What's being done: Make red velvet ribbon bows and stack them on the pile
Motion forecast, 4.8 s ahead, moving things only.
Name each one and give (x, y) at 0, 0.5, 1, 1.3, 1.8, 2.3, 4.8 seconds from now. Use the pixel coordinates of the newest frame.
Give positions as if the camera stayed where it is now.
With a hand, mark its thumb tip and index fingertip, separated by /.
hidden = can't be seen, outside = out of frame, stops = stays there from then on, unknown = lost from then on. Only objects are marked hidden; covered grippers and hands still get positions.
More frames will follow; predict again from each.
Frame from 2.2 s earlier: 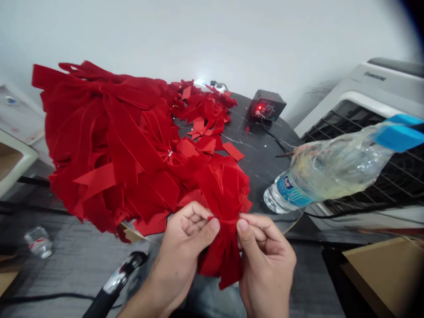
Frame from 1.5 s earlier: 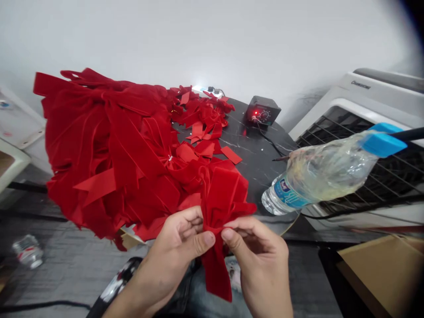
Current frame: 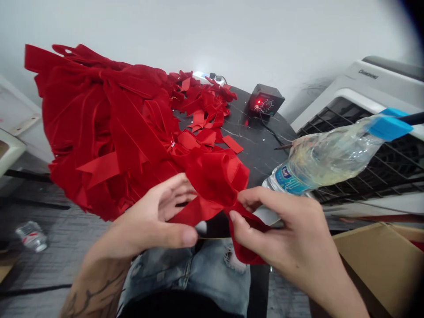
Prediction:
red velvet ribbon bow: (225, 201) (242, 210) (228, 229) (229, 216) (233, 220) (228, 217) (224, 195)
left hand: (201, 236)/(202, 183) (224, 235)/(220, 257) (222, 221)/(229, 204) (227, 211)/(232, 204) (234, 216)/(235, 213) (226, 223)/(231, 214) (230, 184)/(203, 204)
right hand: (234, 213)/(236, 214) (246, 211)/(251, 213) (235, 228)/(222, 224) (241, 229)/(237, 214) (240, 225)/(240, 230) (228, 233)/(239, 195) unknown

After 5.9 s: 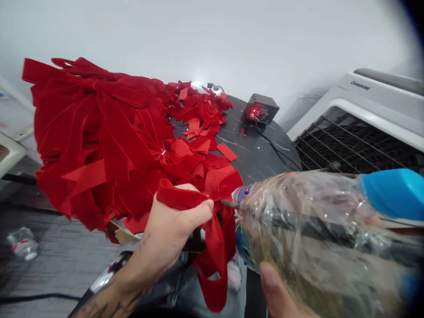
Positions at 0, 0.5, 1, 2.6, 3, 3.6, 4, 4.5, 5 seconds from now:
red velvet ribbon bow: (209, 208) (207, 204) (203, 213) (258, 211) (181, 181) (91, 146) (7, 95) (98, 159) (102, 156)
left hand: (215, 199)/(207, 210) (207, 195)/(194, 207) (199, 206)/(190, 228) (206, 268)/(224, 206) (185, 279)/(213, 253) (151, 256)/(178, 256) (128, 244)/(155, 247) (133, 306)/(181, 293) (95, 295)/(145, 284)

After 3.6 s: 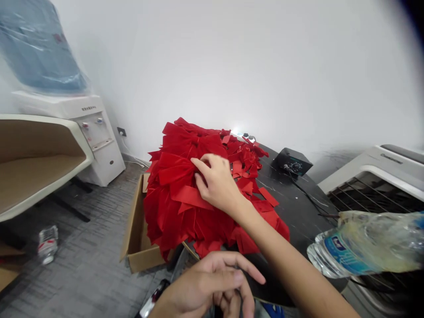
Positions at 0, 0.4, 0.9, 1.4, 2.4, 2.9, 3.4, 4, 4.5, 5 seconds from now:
red velvet ribbon bow: (197, 175) (203, 152) (195, 184) (195, 182) (192, 176) stops
red velvet ribbon bow: hidden hidden hidden hidden hidden (255, 154) (245, 164) (251, 190) (209, 263) (197, 258)
left hand: (247, 277)/(262, 286) (231, 260)/(245, 271) (260, 314)/outside (236, 292)/(253, 300) unknown
right hand: (201, 173)/(194, 158) (217, 157)/(213, 145) (198, 183)/(193, 181) (198, 183)/(192, 180) (240, 152)/(246, 149) (259, 144)/(262, 145) (239, 159)/(244, 158) (278, 206)/(275, 169) (270, 269)/(274, 237) (279, 276)/(273, 271)

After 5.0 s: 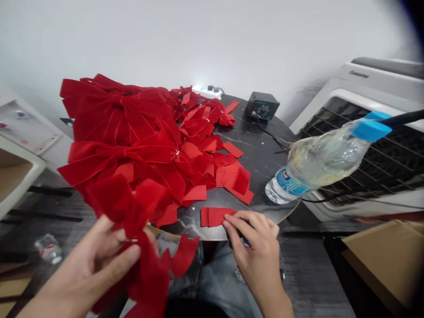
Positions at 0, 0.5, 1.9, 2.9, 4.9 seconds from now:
red velvet ribbon bow: (134, 237) (196, 214) (151, 237) (164, 237) (195, 231)
short red ribbon strip: (220, 216) (223, 213) (175, 241) (194, 247) (199, 233)
left hand: (142, 240)/(138, 200) (210, 213)/(180, 177) (169, 248)/(172, 236) (186, 236)/(192, 213) unknown
right hand: (231, 223)/(225, 221) (231, 215)/(227, 216) (197, 239)/(183, 239) (212, 255)/(201, 247) (198, 231)/(201, 236)

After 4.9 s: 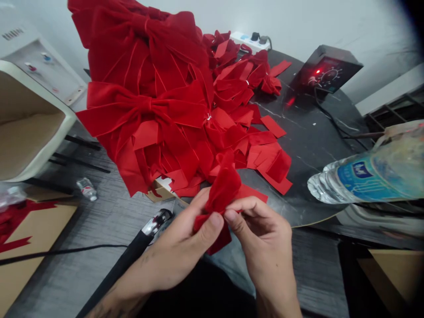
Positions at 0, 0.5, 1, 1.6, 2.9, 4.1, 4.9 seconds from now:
red velvet ribbon bow: (219, 208) (222, 207) (229, 209) (225, 217) (223, 217) (276, 198) (273, 215)
short red ribbon strip: (224, 212) (221, 207) (229, 212) (227, 219) (229, 216) (282, 200) (274, 216)
right hand: (224, 210)/(225, 215) (230, 209)/(232, 212) (235, 214)/(243, 218) (230, 222)/(239, 222) (244, 220)/(234, 217) (282, 198)/(290, 189) (279, 216)/(280, 206)

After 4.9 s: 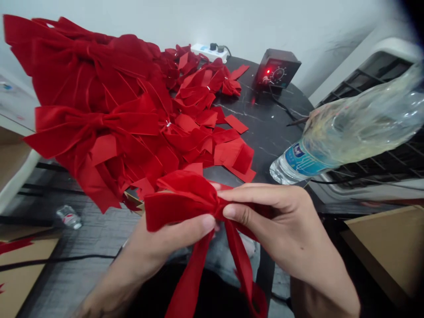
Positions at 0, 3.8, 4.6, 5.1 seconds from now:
red velvet ribbon bow: (219, 206) hidden (220, 165) (221, 172)
heating tool taped to water bottles: (351, 131) hidden hidden (378, 134)
short red ribbon strip: (219, 207) hidden (224, 165) (222, 172)

